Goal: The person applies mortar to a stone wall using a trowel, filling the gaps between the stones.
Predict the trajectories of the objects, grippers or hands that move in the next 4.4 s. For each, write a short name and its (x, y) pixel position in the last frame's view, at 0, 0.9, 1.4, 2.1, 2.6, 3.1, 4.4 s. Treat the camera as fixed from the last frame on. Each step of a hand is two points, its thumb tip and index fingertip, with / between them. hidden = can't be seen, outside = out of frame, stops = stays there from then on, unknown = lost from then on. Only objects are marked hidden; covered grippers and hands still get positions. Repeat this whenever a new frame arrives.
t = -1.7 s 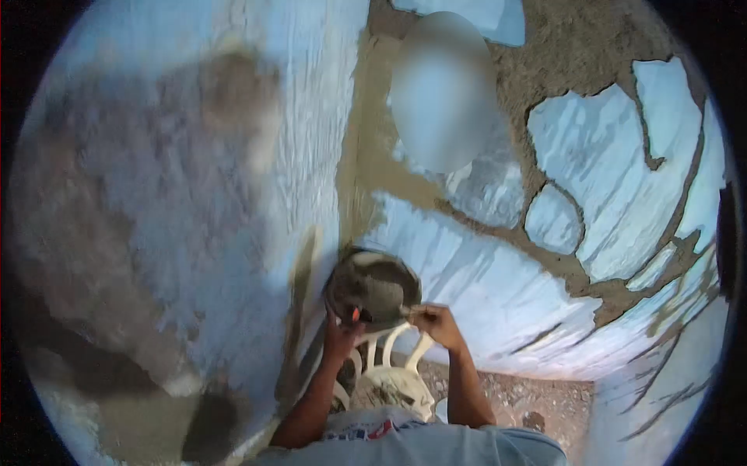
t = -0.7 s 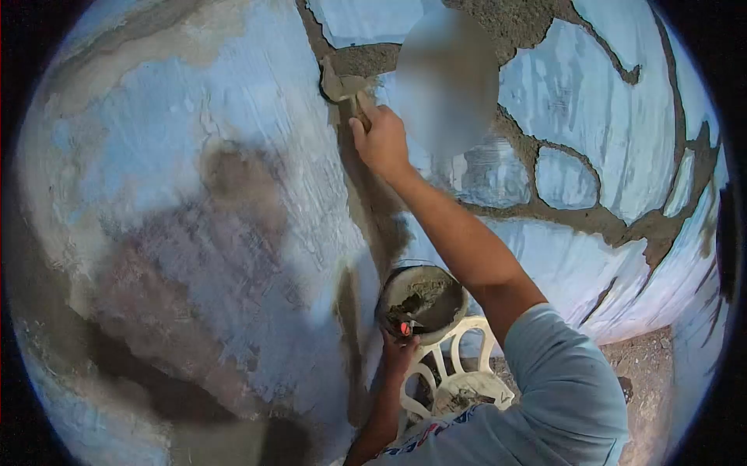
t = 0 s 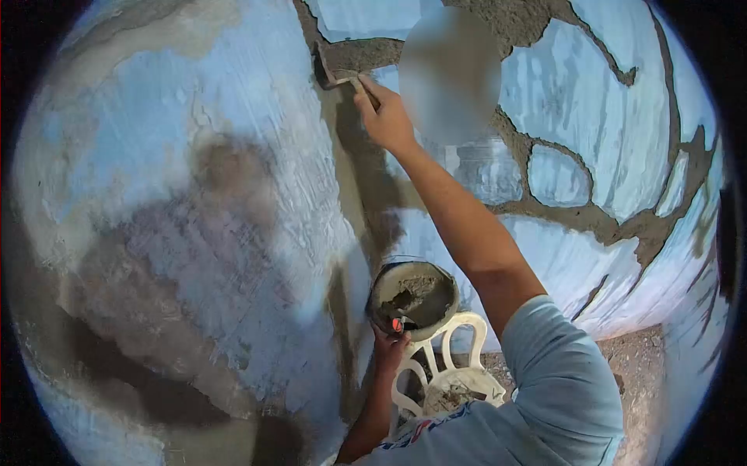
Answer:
pointed trowel with wooden handle: (338, 79) (332, 83) (338, 123) (416, 282) (417, 290) (439, 283) (324, 62)
right hand: (359, 97)/(364, 79) (351, 101)/(354, 81) (367, 132)/(367, 114) (428, 282)/(429, 273) (430, 286)/(437, 288) (452, 280)/(450, 287) (343, 93)/(354, 66)

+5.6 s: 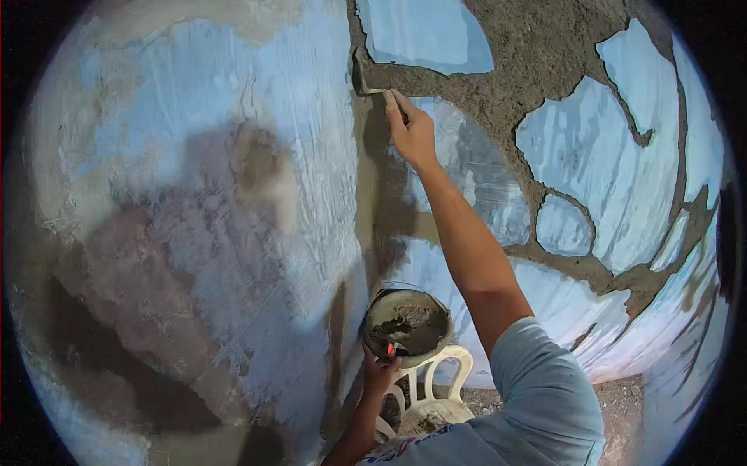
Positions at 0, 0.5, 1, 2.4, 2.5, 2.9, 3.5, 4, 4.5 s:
pointed trowel with wooden handle: (366, 89) (367, 87) (369, 101) (367, 103) (363, 111) (376, 117) (365, 127) (365, 64) (359, 74)
right hand: (389, 105)/(394, 93) (390, 99)/(389, 91) (377, 123)/(391, 105) (388, 118)/(389, 105) (388, 128)/(385, 114) (395, 133)/(397, 121) (388, 143)/(389, 129) (386, 78)/(390, 69) (376, 90)/(381, 79)

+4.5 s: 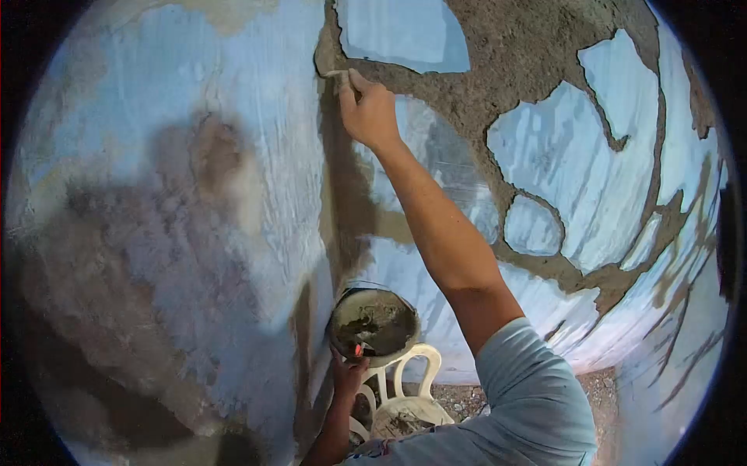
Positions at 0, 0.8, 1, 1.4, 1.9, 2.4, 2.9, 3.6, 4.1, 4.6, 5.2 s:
pointed trowel with wooden handle: (330, 69) (329, 64) (342, 77) (337, 85) (332, 96) (333, 42) (325, 65) (325, 46) (335, 57) (331, 76) (326, 87)
right hand: (347, 86)/(352, 75) (355, 74)/(357, 65) (366, 87)/(367, 81) (359, 95)/(366, 85) (364, 109)/(361, 96) (353, 51)/(358, 47) (355, 70)/(359, 58) (352, 55)/(353, 48) (359, 67)/(362, 60) (358, 87)/(361, 78) (343, 108)/(349, 90)

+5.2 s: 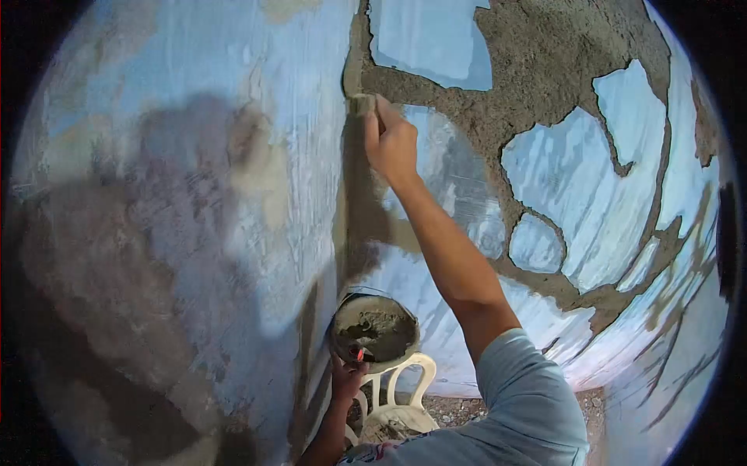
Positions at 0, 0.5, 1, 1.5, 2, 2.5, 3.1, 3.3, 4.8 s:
pointed trowel with wooden handle: (356, 91) (362, 103) (359, 129) (362, 128) (363, 132) (406, 275) (488, 366) (489, 365) (378, 317)
right hand: (371, 114)/(378, 97) (380, 121)/(387, 109) (380, 154)/(387, 138) (382, 150)/(388, 135) (375, 153)/(383, 140) (416, 297)/(412, 289) (493, 381)/(490, 393) (493, 381)/(491, 381) (386, 314)/(390, 311)

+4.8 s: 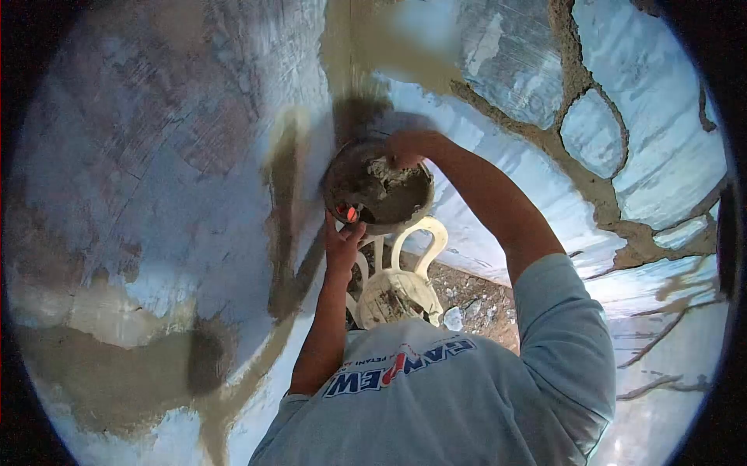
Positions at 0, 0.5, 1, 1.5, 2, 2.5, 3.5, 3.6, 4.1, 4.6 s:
pointed trowel with wooden handle: (386, 169) (412, 170) (421, 209) (438, 201) (426, 208) (426, 207) hidden hidden hidden hidden
right hand: (396, 167)/(402, 163) (438, 184)/(430, 183) (441, 223)/(431, 223) (455, 204)/(452, 203) (442, 206)/(447, 211) (440, 222)/(440, 232) unknown

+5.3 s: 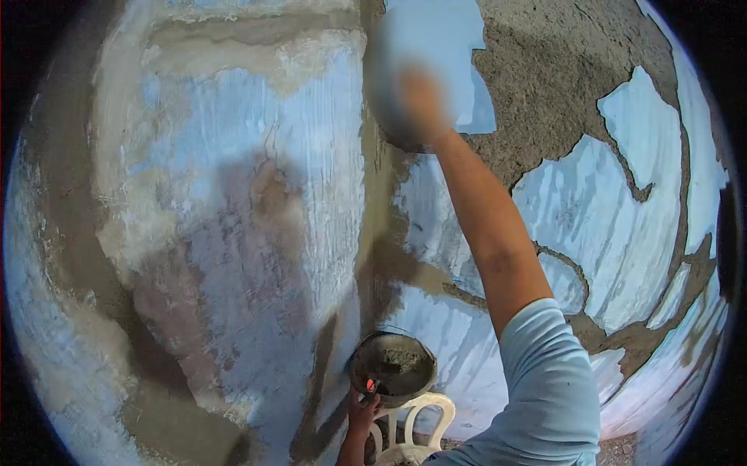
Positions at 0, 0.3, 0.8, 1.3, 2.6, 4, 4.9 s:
pointed trowel with wooden handle: hidden hidden hidden (364, 67) (369, 80) hidden (369, 132)
right hand: (405, 69)/(405, 63) (381, 74)/(387, 71) (399, 84)/(404, 75) (400, 78)/(397, 70) (395, 102)/(400, 86) (387, 124)/(392, 110) (384, 154)/(389, 135)

